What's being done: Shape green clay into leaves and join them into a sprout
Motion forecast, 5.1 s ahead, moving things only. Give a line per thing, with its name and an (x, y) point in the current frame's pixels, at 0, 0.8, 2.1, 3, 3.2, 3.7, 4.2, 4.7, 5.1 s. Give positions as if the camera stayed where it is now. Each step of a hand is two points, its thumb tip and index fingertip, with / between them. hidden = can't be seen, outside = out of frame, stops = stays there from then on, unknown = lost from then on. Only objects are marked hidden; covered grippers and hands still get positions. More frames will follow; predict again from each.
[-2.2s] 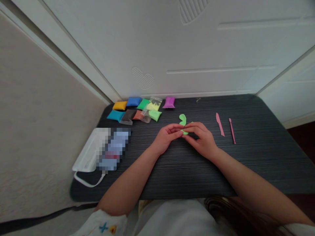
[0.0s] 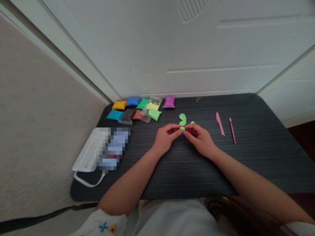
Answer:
small green clay leaf: (182, 128) (186, 130) (187, 133) (187, 135) (187, 135) (184, 131) (185, 129) stops

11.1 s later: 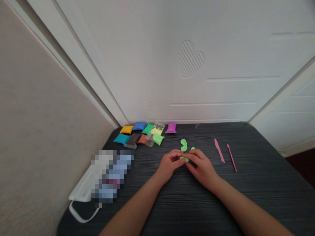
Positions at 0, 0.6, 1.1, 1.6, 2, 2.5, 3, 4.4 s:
right hand: (187, 162)/(182, 154) (188, 164)/(181, 157) (187, 164)/(180, 156) (188, 164)/(181, 155) (188, 163)/(181, 155) (188, 162)/(181, 155) (188, 163)/(181, 155) (188, 161)/(186, 149)

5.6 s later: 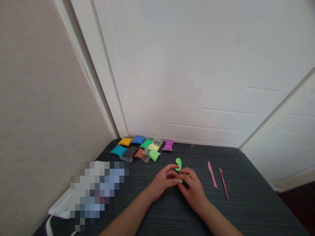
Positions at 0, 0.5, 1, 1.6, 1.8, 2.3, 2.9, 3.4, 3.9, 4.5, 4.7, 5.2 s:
small green clay leaf: (181, 180) (181, 180) (181, 179) (181, 181) (181, 181) (181, 176) (190, 166) (192, 163) (194, 163) (192, 163) (189, 168) (185, 171)
left hand: (180, 182)/(179, 168) (180, 181)/(179, 168) (180, 181)/(180, 168) (180, 181)/(181, 169) (181, 182)/(181, 169) (178, 176)/(179, 170) (161, 160)/(161, 163) (164, 160)/(164, 163) (164, 159)/(164, 162) (167, 163)/(167, 164) (170, 165)/(170, 167) (174, 169)/(174, 168)
right hand: (180, 182)/(176, 177) (181, 183)/(176, 176) (181, 183)/(176, 176) (181, 182)/(176, 177) (181, 183)/(176, 176) (182, 179)/(178, 173) (191, 168)/(190, 163) (192, 164)/(192, 164) (193, 164)/(193, 162) (193, 166)/(192, 163) (190, 171)/(188, 167) (188, 175)/(186, 169)

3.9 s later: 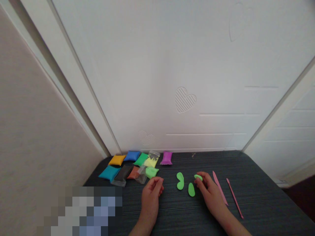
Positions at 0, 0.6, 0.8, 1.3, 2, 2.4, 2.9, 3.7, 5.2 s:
small green clay leaf: (198, 177) (196, 178) (194, 186) (190, 191) (185, 195) (184, 193) (184, 195) (184, 195) (182, 191)
left hand: (163, 179)/(164, 182) (168, 183)/(168, 183) (172, 186)/(172, 187) (176, 190)/(176, 188) (181, 196)/(182, 194) (181, 197)/(182, 194) (181, 198)/(182, 193) (181, 200)/(182, 195) (179, 195)/(180, 190)
right hand: (198, 180)/(197, 176) (198, 182)/(196, 178) (195, 190)/(193, 185) (193, 196)/(191, 189) (189, 201)/(186, 194) (189, 201)/(186, 194) (191, 201)/(187, 197) (189, 200)/(186, 194) (186, 198)/(184, 192)

